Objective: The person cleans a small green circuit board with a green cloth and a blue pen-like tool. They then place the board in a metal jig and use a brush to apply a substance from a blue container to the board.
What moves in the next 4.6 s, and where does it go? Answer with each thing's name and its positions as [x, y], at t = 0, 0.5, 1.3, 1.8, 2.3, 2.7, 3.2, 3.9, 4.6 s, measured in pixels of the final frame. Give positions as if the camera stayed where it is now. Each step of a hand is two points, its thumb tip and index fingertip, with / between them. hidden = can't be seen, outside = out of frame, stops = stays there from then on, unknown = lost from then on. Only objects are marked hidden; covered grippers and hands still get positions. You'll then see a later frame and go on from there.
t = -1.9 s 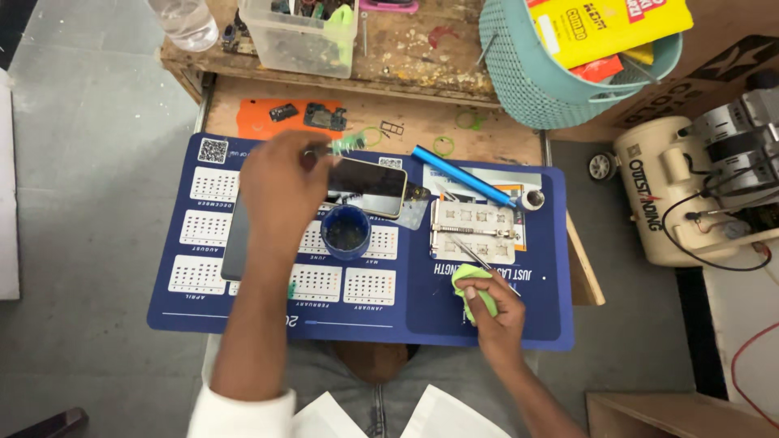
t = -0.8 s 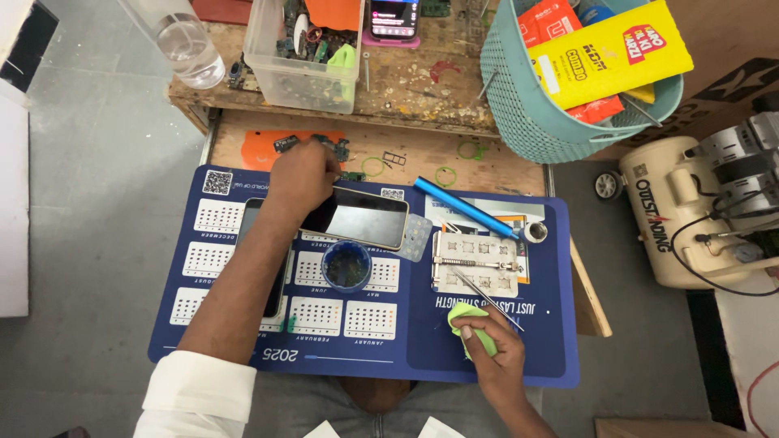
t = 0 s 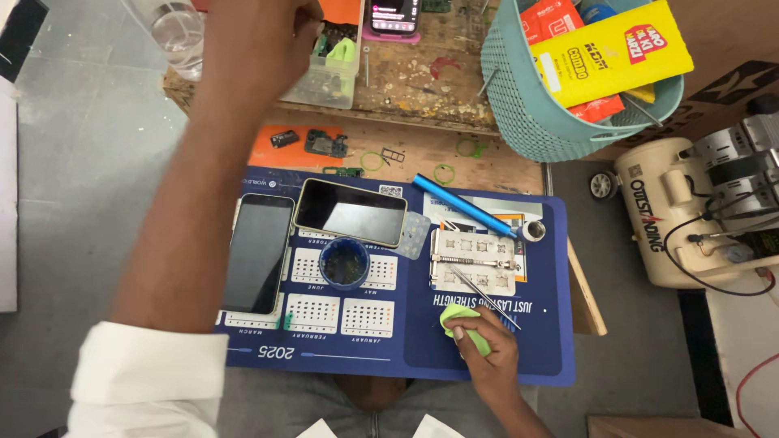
green cloth: [464, 326] [463, 326] [462, 328] [461, 326] [463, 327] [463, 328] [462, 324] [473, 321] [426, 332]
small dark circuit board with metal port: hidden hidden hidden hidden hidden [313, 43] [335, 18] [401, 327] [398, 334]
left hand: [309, 36]/[308, 32] [313, 54]/[314, 48] [312, 60]/[312, 52] [315, 32]/[304, 26] [324, 11]/[322, 22] [326, 15]/[323, 25] outside/[317, 6] [397, 326]/[390, 327] [404, 340]/[404, 327]
right hand: [457, 330]/[449, 325] [456, 332]/[447, 326] [456, 332]/[447, 328] [456, 332]/[448, 327] [456, 333]/[447, 327] [455, 333]/[448, 327] [455, 333]/[453, 311] [471, 332]/[466, 320] [440, 360]/[415, 334]

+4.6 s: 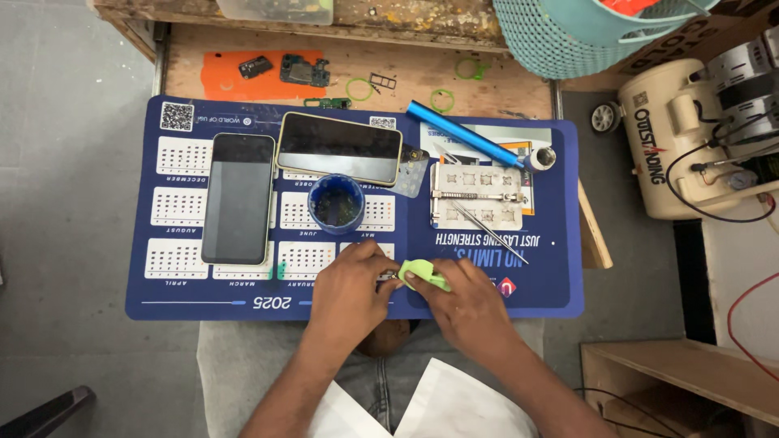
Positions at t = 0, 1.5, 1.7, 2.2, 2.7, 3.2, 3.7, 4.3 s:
green cloth: [421, 274] [526, 147] stops
small dark circuit board with metal port: [392, 277] [398, 271] [400, 278] [412, 277] [410, 283] [400, 275] [391, 276] [391, 271]
metal jig: [476, 197] [476, 197] [477, 198] [424, 254] stops
thin metal tweezers: [491, 234] [496, 199] [487, 196] [434, 256] [434, 306] hidden hidden [398, 284]
left hand: [399, 284]/[397, 270] [395, 279]/[396, 271] [398, 280]/[398, 275] [405, 282]/[407, 273] [404, 285]/[411, 276] [371, 279]/[368, 275] [371, 290]/[374, 280] [374, 287]/[376, 280]
right hand: [436, 302]/[410, 276] [510, 213]/[513, 204] [492, 206]/[494, 196] [446, 259]/[437, 246] [422, 291]/[419, 269] [424, 280]/[409, 265] [417, 288]/[404, 275] [403, 286]/[399, 272]

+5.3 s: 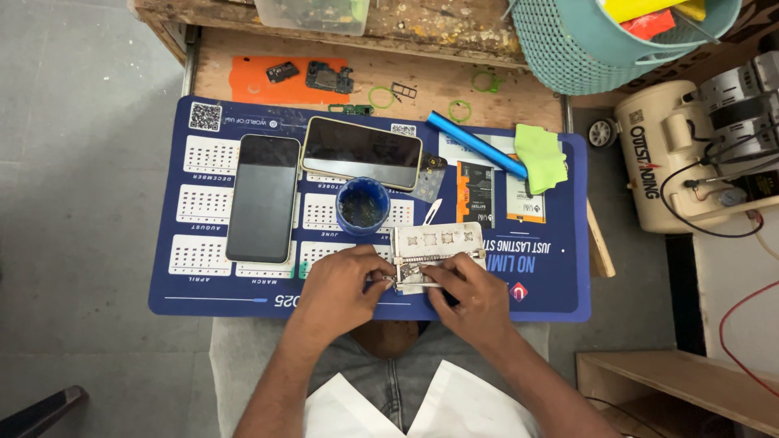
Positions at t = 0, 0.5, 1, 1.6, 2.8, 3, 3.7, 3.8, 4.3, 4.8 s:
thin metal tweezers: [421, 285] [424, 288] [422, 291] [420, 294] [417, 292] [418, 295] [414, 301] [416, 304] [412, 300] [410, 301]
left hand: [388, 285]/[388, 276] [388, 282]/[388, 278] [389, 283]/[387, 277] [392, 297]/[387, 280] [400, 305]/[403, 256] [399, 304]/[404, 253] [389, 281]/[389, 269] [391, 279]/[391, 267] [390, 271]/[390, 265] [391, 270]/[390, 263]
right hand: [431, 285]/[426, 268] [435, 284]/[429, 269] [428, 293]/[419, 268] [429, 290]/[417, 278] [426, 295]/[413, 275] [425, 298]/[410, 276] stops

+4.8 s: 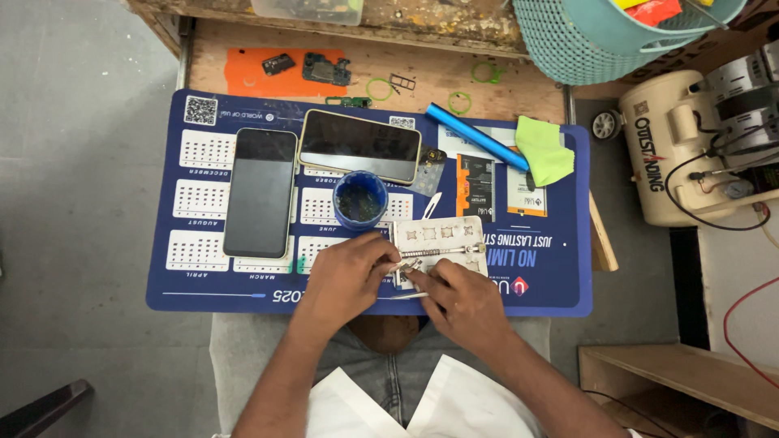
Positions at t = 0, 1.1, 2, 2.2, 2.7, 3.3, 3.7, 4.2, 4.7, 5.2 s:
thin metal tweezers: [411, 296] [406, 299] [425, 286] [425, 286] [426, 286] [424, 289] [438, 277] [460, 267] [496, 272] [513, 274]
round blue container: [360, 200] [360, 200] [360, 200] [360, 200] [360, 200] [360, 200] [360, 200] [360, 200] [375, 226] [395, 252]
left hand: [393, 265]/[392, 258] [392, 264]/[391, 258] [403, 281]/[397, 252] [403, 282]/[399, 250] [402, 284]/[400, 253] [406, 292]/[402, 250] [410, 297]/[407, 250] [379, 242]/[313, 193] [389, 252]/[361, 198] [401, 285]/[392, 222]
right hand: [424, 296]/[410, 273] [419, 301]/[404, 271] [430, 288]/[420, 266] [429, 287]/[420, 267] [430, 286]/[421, 269] [431, 290]/[416, 268] [440, 281]/[432, 256] [470, 287]/[459, 251] [486, 279]/[476, 267] [491, 270]/[494, 262]

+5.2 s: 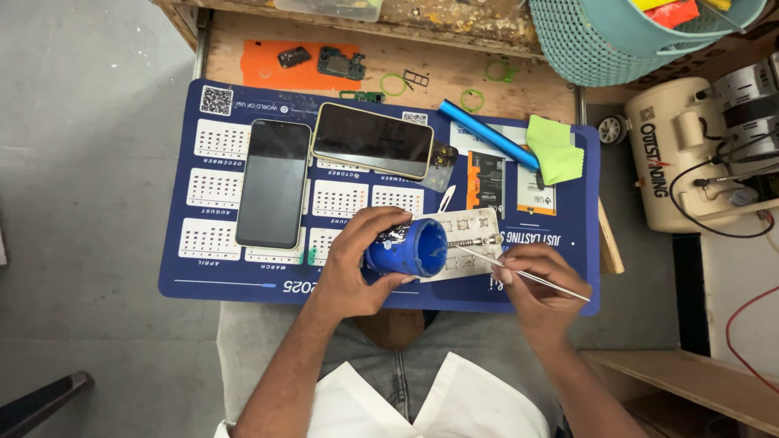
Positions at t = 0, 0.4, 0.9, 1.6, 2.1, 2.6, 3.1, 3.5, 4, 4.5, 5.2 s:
thin metal tweezers: [525, 274] [512, 273] [516, 271] [493, 302] [477, 311] [475, 315] [473, 314] [473, 313] [479, 315] stops
round blue container: [409, 248] [410, 249] [410, 248] [375, 212] stops
left hand: [413, 281]/[406, 218] [412, 284]/[410, 219] [413, 284]/[411, 220] [392, 237]/[351, 174] [393, 239]/[355, 176] stops
right hand: [502, 269]/[506, 261] [490, 268]/[495, 258] [496, 266]/[500, 258] [476, 291]/[489, 292] [463, 298]/[475, 300] [458, 300]/[471, 304] [458, 301]/[470, 304] [458, 300]/[468, 301] [461, 301]/[474, 303] [469, 297]/[480, 299] [464, 295]/[478, 299]

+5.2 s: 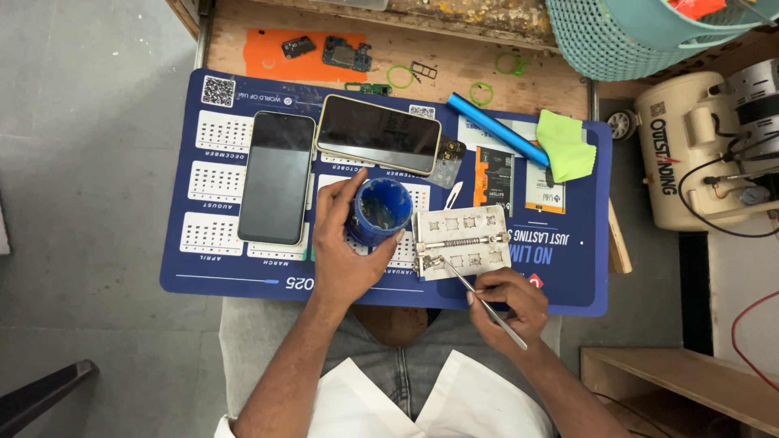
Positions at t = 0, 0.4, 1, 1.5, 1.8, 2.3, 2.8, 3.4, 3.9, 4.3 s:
thin metal tweezers: [486, 305] [482, 306] [486, 311] [482, 308] [482, 311] [479, 308] [496, 314] [500, 299] [491, 294] [499, 298]
round blue container: [381, 211] [381, 209] [382, 211] [381, 210] [380, 210] [381, 209] [386, 215] [417, 243] stops
left hand: [399, 235]/[364, 170] [398, 235]/[364, 170] [399, 235]/[364, 169] [399, 235]/[363, 170] [398, 235]/[363, 171] [398, 235]/[363, 170] [398, 240]/[368, 171] [402, 264]/[417, 205] stops
right hand: [469, 291]/[483, 295] [467, 292]/[478, 296] [469, 295]/[481, 301] [468, 293]/[479, 298] [467, 295]/[477, 301] [465, 295]/[477, 300] [476, 293]/[487, 297] [482, 288]/[490, 283] stops

